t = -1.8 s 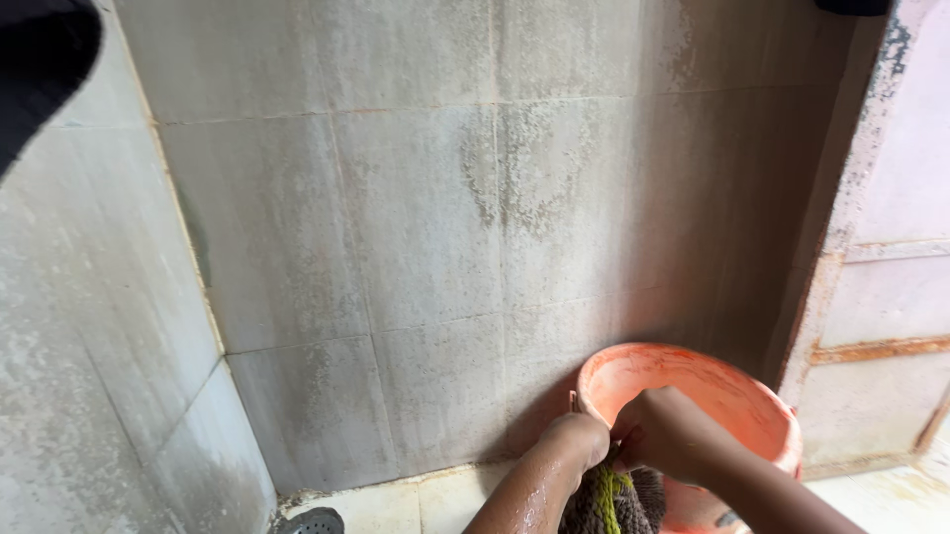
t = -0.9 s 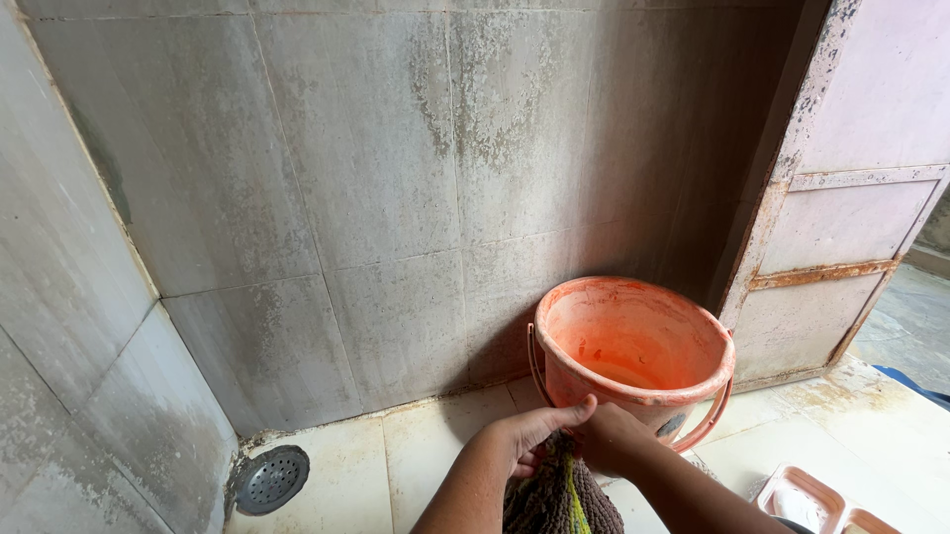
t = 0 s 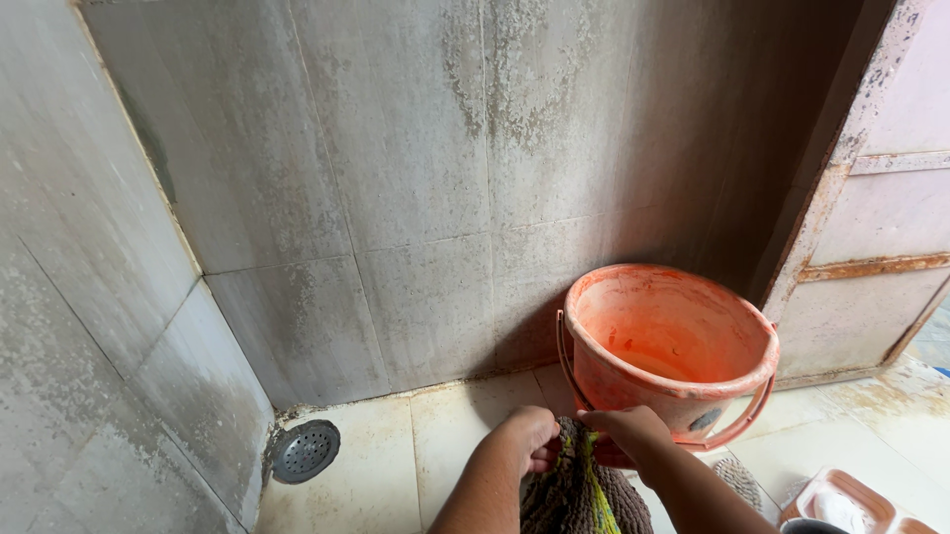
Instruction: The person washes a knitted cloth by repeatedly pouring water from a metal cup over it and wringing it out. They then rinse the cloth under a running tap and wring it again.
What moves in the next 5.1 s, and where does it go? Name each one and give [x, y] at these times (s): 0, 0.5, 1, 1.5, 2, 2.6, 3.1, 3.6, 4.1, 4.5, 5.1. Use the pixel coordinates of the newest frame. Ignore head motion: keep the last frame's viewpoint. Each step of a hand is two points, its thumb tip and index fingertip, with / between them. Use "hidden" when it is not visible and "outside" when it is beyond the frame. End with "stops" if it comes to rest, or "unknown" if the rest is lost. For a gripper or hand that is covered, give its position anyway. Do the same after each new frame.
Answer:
brown and green knitted cloth: [583, 490] [575, 503] [588, 514] [581, 516] [583, 515] [578, 523] [592, 451] [543, 482] [526, 495] [526, 485] [515, 519]
left hand: [556, 426]/[562, 435] [583, 447]/[580, 458] [580, 454]/[551, 451] [570, 460]/[561, 447] [575, 459]/[537, 457] [548, 447]/[545, 448] [504, 363]/[459, 357] [486, 346]/[441, 328] [496, 461]/[464, 380] [547, 466]/[520, 369] [495, 523]/[480, 394]
right hand: [584, 415]/[593, 433] [584, 444]/[592, 456] [593, 453]/[619, 471] [583, 451]/[625, 461] [574, 444]/[605, 460] [557, 452]/[591, 476] [590, 357]/[589, 357] [570, 412]/[585, 414] [519, 417]/[530, 417] [505, 353]/[530, 360] [492, 419]/[509, 413]

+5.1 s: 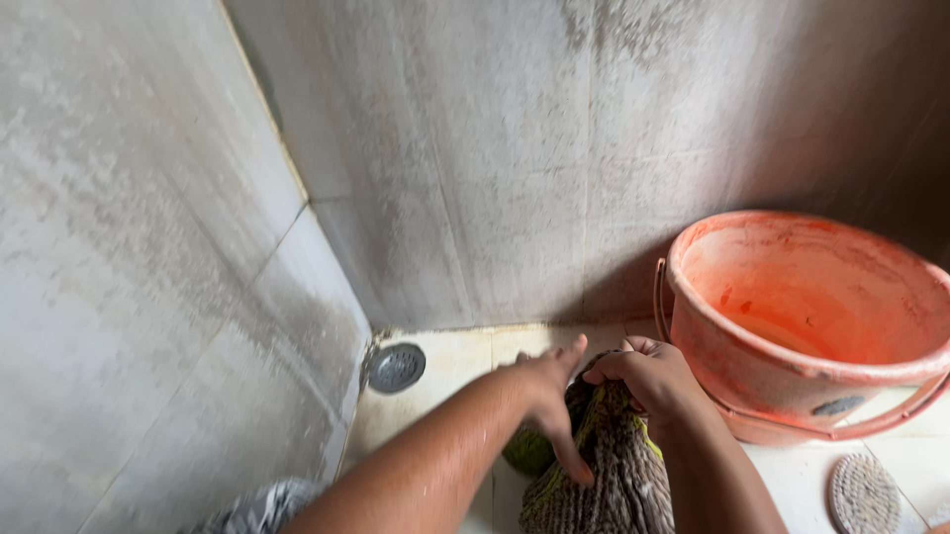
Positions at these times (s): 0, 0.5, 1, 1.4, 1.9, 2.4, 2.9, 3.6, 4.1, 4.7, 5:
brown and green knitted cloth: [606, 467] [598, 482] [596, 453] [640, 441] [670, 498] [710, 513] [702, 497] [674, 487] [673, 484] stops
left hand: [585, 467]/[581, 338] [567, 454]/[562, 366] [634, 440]/[633, 290] [680, 376]/[701, 255] [589, 455]/[598, 373] outside outside/[545, 497] [542, 524]/[497, 478] outside/[560, 494] [577, 521]/[586, 496] [555, 532]/[512, 473]
right hand: [592, 366]/[612, 362] [601, 412]/[619, 407] [620, 326]/[625, 328] [664, 284]/[683, 295] [692, 415]/[722, 436] [762, 426]/[788, 453] [756, 428]/[782, 444] [719, 422]/[747, 428] [716, 424]/[743, 434] stops

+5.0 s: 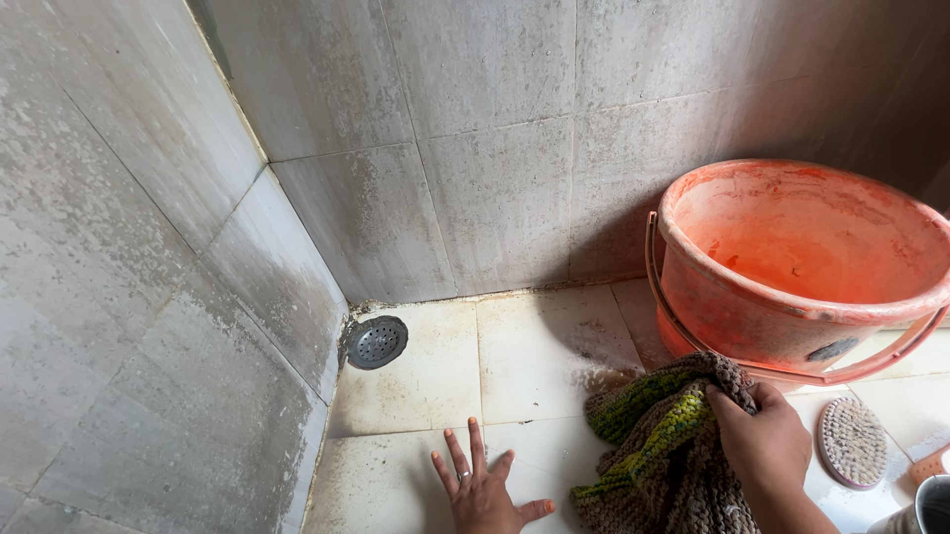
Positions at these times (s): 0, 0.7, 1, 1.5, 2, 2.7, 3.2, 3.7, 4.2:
left hand: [557, 511]/[508, 456] outside/[494, 451] [566, 504]/[566, 475] [559, 525]/[533, 499] [513, 479]/[517, 465] [523, 521]/[527, 445] [517, 479]/[510, 476] [519, 463]/[520, 450] [530, 475]/[526, 447]
right hand: [712, 391]/[737, 399] [703, 390]/[728, 397] [700, 391]/[729, 395] [702, 393]/[729, 395] [699, 398]/[725, 402] [689, 395]/[718, 397] [685, 394]/[713, 396] stops

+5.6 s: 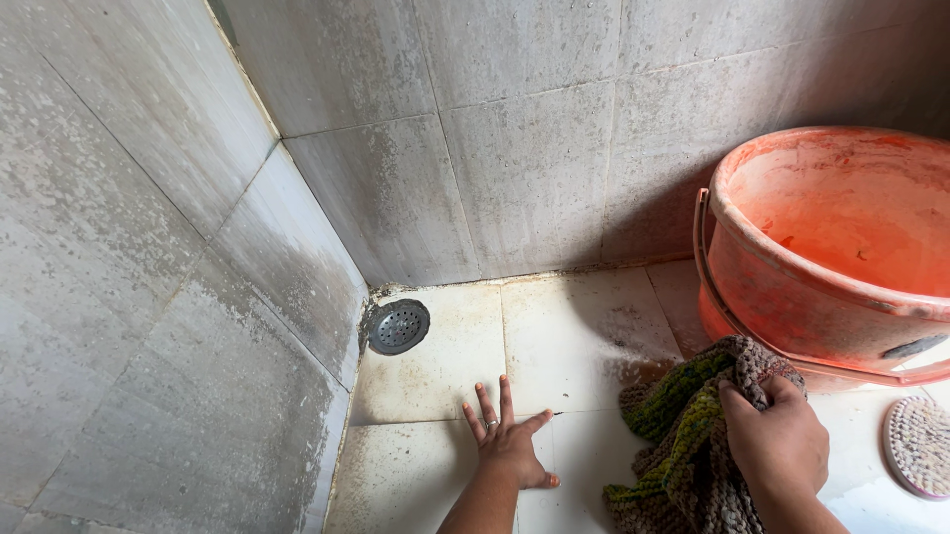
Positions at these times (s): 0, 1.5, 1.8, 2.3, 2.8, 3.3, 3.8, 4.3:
brown and green knitted cloth: [692, 442] [699, 447] [694, 451] [710, 456] [692, 436] [685, 428] [697, 426] [697, 422]
left hand: [556, 491]/[547, 418] [559, 501]/[538, 430] [539, 461]/[515, 408] [524, 448]/[481, 402] [597, 497]/[574, 446] [512, 428]/[475, 376] [447, 427]/[413, 401] [411, 393]/[415, 393]
right hand: [724, 388]/[753, 395] [726, 394]/[750, 398] [719, 394]/[748, 394] [722, 393]/[759, 391] [695, 395]/[731, 395] [684, 397]/[716, 402] [685, 395]/[713, 407] [684, 396]/[709, 407]

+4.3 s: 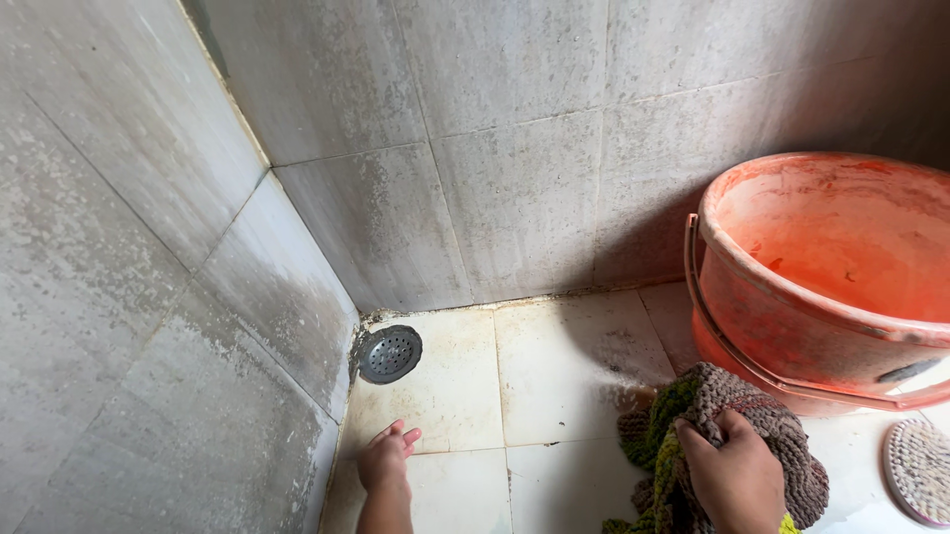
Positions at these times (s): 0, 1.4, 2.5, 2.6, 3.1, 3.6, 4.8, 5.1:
brown and green knitted cloth: [695, 452] [695, 449] [713, 514] [742, 526] outside [724, 533] [787, 501] [654, 471]
left hand: [402, 422]/[406, 422] [528, 427]/[473, 386] outside/[618, 417] outside/[638, 402] outside/[653, 419] outside/[688, 390] outside/[727, 485] [597, 520]/[574, 470]
right hand: [681, 425]/[707, 436] [729, 404]/[734, 404] [723, 402]/[757, 405] [727, 394]/[788, 398] [733, 478]/[772, 467] [733, 418]/[737, 432] [806, 345]/[797, 354] [764, 413]/[764, 409]

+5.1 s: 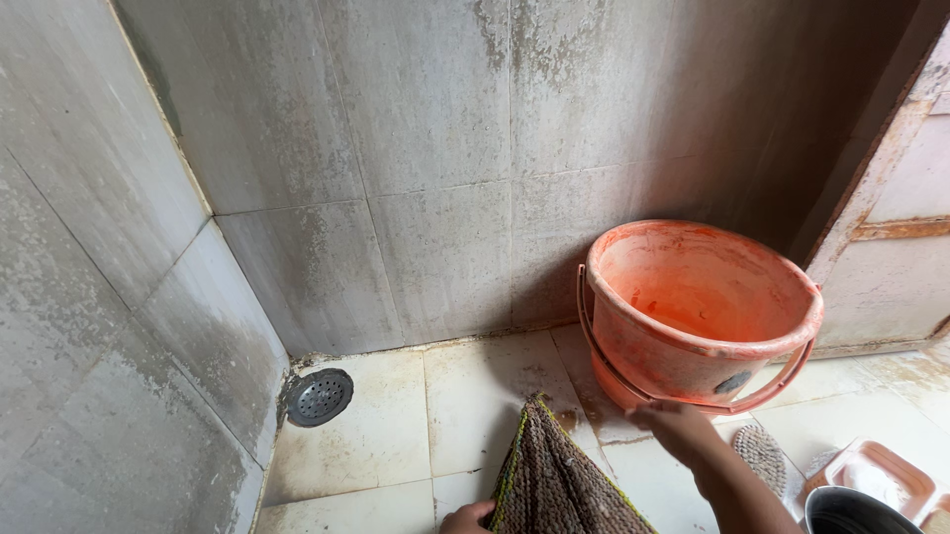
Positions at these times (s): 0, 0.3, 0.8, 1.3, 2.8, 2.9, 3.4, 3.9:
brown and green knitted cloth: [557, 482] [551, 490] [557, 495] [559, 497] [531, 468] [528, 466] [538, 473] [580, 454]
left hand: [509, 531]/[490, 491] outside/[487, 527] [533, 491]/[493, 471] [497, 438]/[517, 457] [549, 494]/[541, 455] [545, 488]/[537, 450] [515, 449]/[501, 475] [579, 488]/[561, 449]
right hand: [631, 417]/[635, 417] [592, 511]/[620, 497] [579, 511]/[585, 491] [590, 454]/[568, 469] [562, 493]/[571, 460] [559, 491]/[569, 458] [565, 483]/[577, 476] [564, 409]/[568, 396]

